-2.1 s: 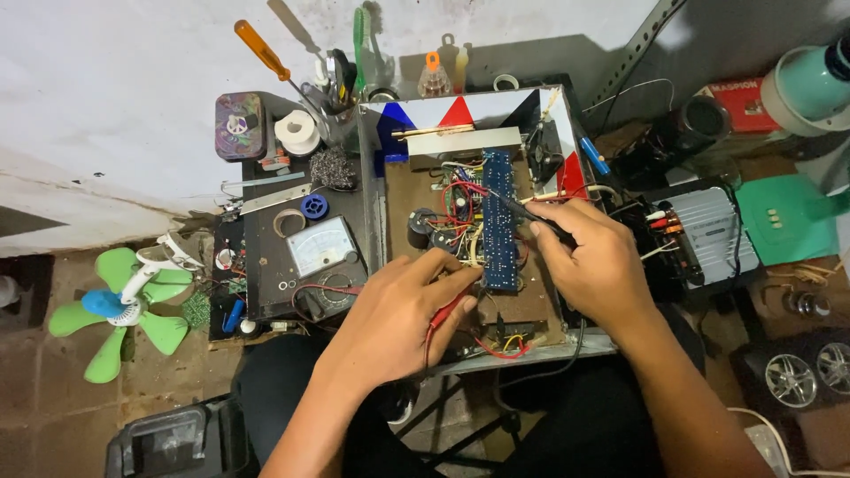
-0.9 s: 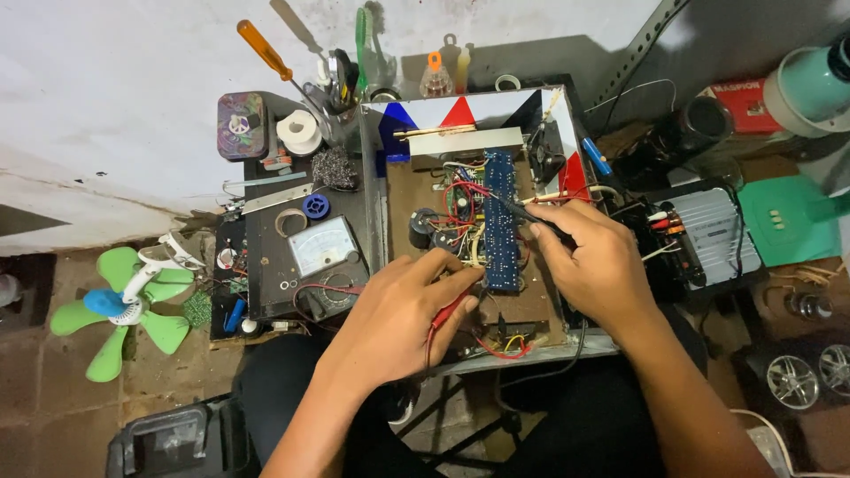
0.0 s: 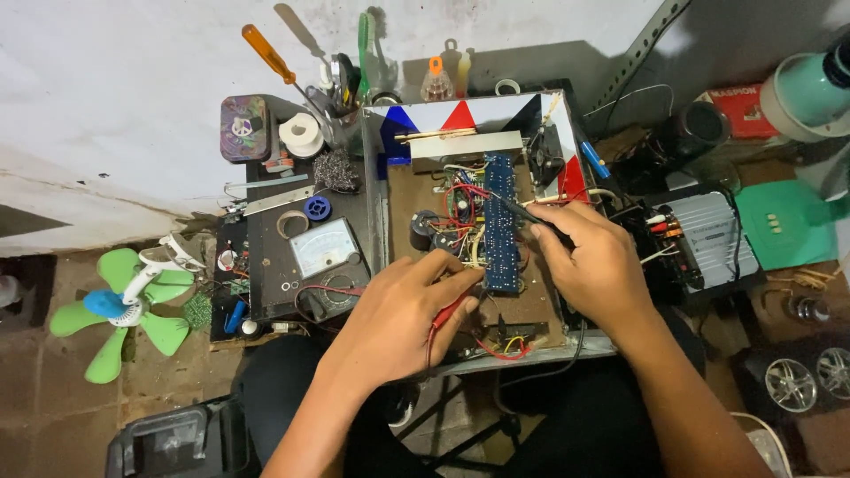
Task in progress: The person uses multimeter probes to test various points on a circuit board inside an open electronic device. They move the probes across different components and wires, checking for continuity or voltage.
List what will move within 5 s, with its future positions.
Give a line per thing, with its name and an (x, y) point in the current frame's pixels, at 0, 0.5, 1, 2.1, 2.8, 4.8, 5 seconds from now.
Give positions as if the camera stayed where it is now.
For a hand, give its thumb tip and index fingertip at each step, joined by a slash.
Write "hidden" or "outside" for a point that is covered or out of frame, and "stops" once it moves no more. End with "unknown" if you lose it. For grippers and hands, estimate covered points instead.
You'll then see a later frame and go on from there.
analog multimeter: (329, 267) (329, 267) (329, 267) (329, 267) (292, 278) (167, 438) (167, 438)
red multimeter probe: (448, 312) (413, 292) (309, 339) outside outside hidden hidden
black multimeter probe: (534, 220) (583, 224) (398, 363) outside outside hidden hidden
left hand: (475, 300)/(482, 275) (394, 312)/(437, 295) (351, 368)/(310, 358) outside outside unknown
right hand: (539, 230)/(531, 207) (581, 238)/(579, 195) (397, 414)/(387, 377) (46, 297)/(152, 289) (246, 301)/(280, 209) (407, 432)/(383, 392) (529, 284)/(515, 259)

